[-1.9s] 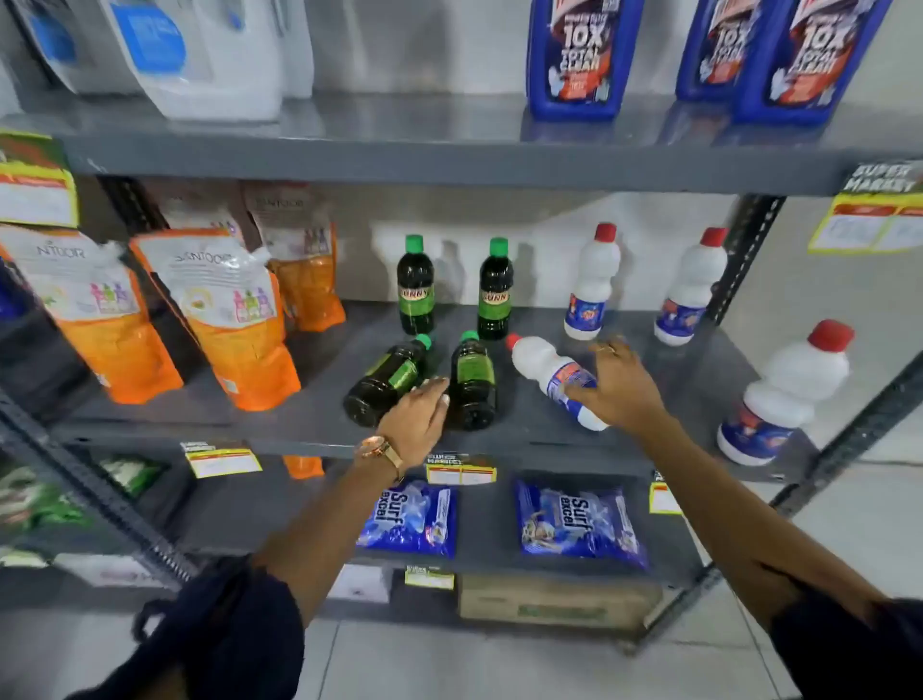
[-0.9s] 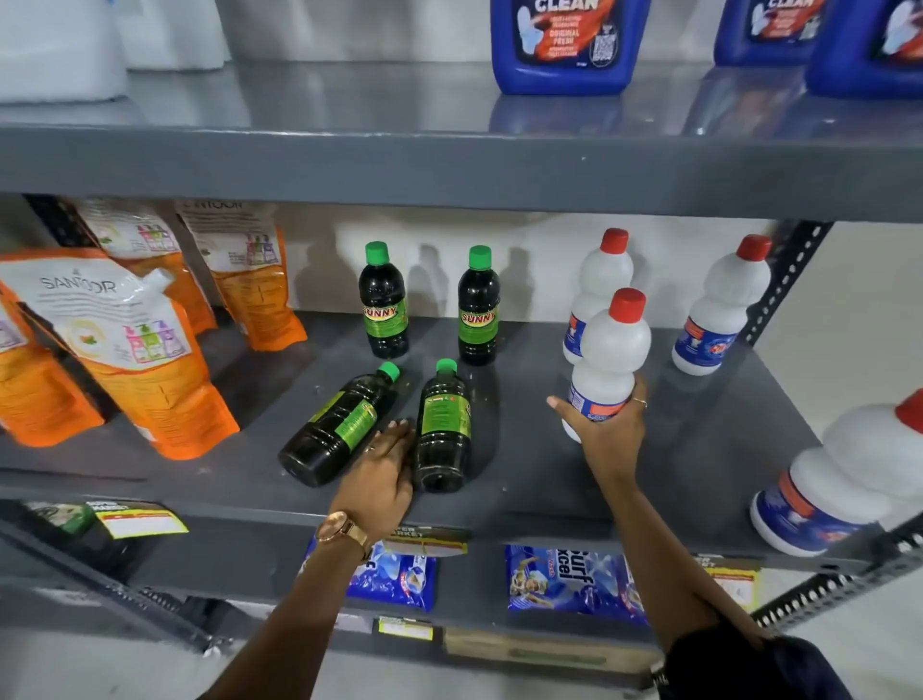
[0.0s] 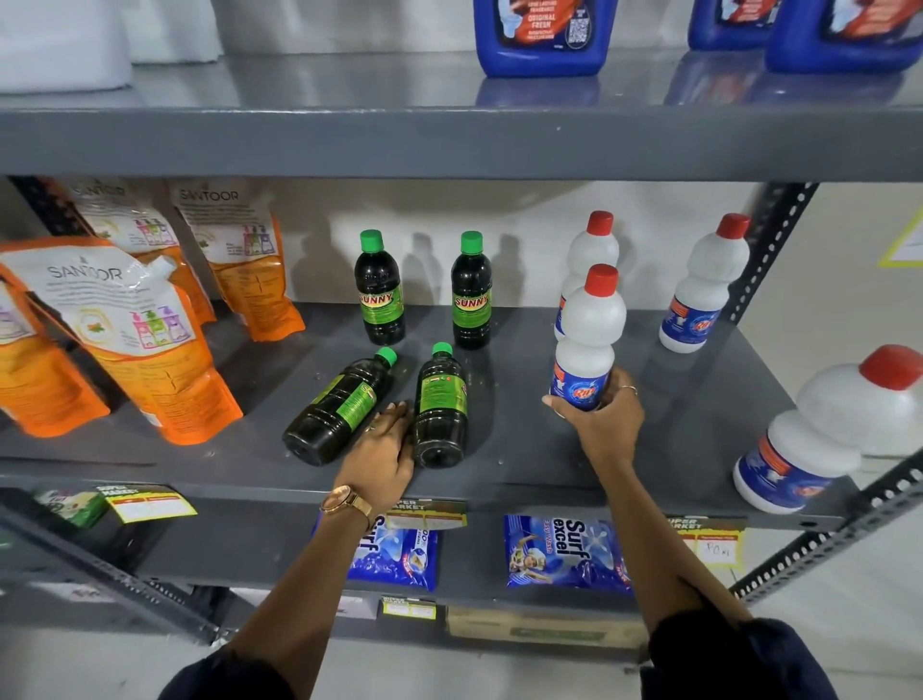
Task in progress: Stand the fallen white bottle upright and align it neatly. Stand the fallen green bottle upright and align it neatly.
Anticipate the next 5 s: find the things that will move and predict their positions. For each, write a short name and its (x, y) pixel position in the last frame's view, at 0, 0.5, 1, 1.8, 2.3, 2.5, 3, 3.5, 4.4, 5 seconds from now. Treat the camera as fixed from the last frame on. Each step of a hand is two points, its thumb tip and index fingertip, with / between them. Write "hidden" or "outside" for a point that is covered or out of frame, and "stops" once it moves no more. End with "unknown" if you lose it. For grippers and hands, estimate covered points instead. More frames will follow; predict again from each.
white bottle with red cap: (587, 341) (600, 355) (631, 415) (635, 424) (620, 427) stops
dark green Sunny bottle: (440, 406) (440, 406) (440, 406) (440, 406) (440, 406) (438, 403) (461, 356) (466, 357) (452, 365) (460, 428)
left hand: (411, 441)/(413, 408) (410, 438)/(410, 407) (412, 441)/(411, 409) (412, 441)/(412, 411) (347, 426)/(362, 402) (273, 414)/(294, 390) (292, 431)/(298, 386) (295, 435)/(304, 390) (297, 432)/(306, 391) (298, 425)/(305, 389)
right hand: (550, 396)/(592, 370) (564, 415)/(604, 387) (579, 476)/(630, 440) (583, 485)/(632, 450) (441, 477)/(469, 459) (413, 399)/(482, 398) (431, 373)/(482, 366) (435, 398)/(481, 374) (423, 408)/(470, 388) (424, 473)/(491, 447)

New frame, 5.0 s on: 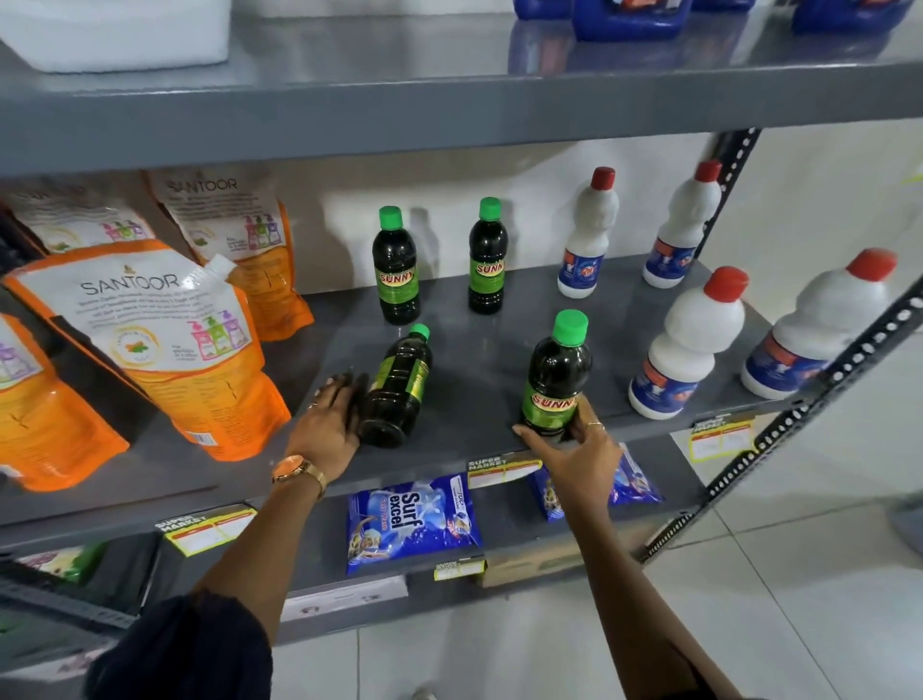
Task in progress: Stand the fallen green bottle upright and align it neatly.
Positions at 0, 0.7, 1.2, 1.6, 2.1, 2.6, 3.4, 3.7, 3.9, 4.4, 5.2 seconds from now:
dark green Sunny bottle: (555, 377) (553, 375) (553, 375) (553, 375) (553, 375) (553, 375) (553, 375) (553, 375) (553, 375) (553, 375) (536, 378)
dark green Sunny bottle: (395, 387) (395, 387) (443, 393) (431, 341) (430, 336) (424, 339) (423, 340) (426, 390) (428, 398) (424, 396) (406, 399)
left hand: (356, 414)/(351, 379) (356, 412)/(355, 376) (381, 434)/(382, 404) (339, 429)/(347, 396) (339, 429)/(346, 397) (337, 429)/(346, 400) (337, 427)/(345, 397) (340, 427)/(345, 394) (343, 427)/(345, 394) (340, 426)/(344, 399) (446, 450)/(395, 424)
right hand: (517, 426)/(560, 393) (523, 432)/(594, 404) (400, 378)/(453, 392) (392, 361)/(452, 332) (398, 386)/(434, 357) (382, 383)/(440, 353) (388, 392)/(433, 362) (388, 445)/(434, 411) (389, 460)/(442, 419) (404, 471)/(440, 422) (510, 446)/(540, 397)

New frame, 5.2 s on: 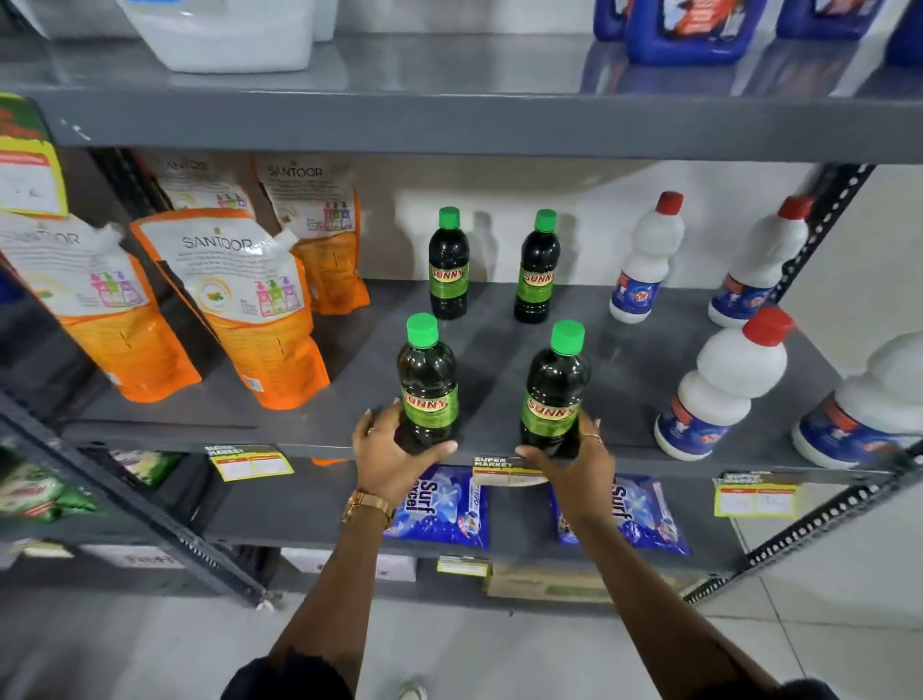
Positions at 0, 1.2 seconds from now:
left hand: (453, 440)/(415, 407) (555, 470)/(504, 429)
right hand: (515, 449)/(558, 410) (656, 456)/(690, 429)

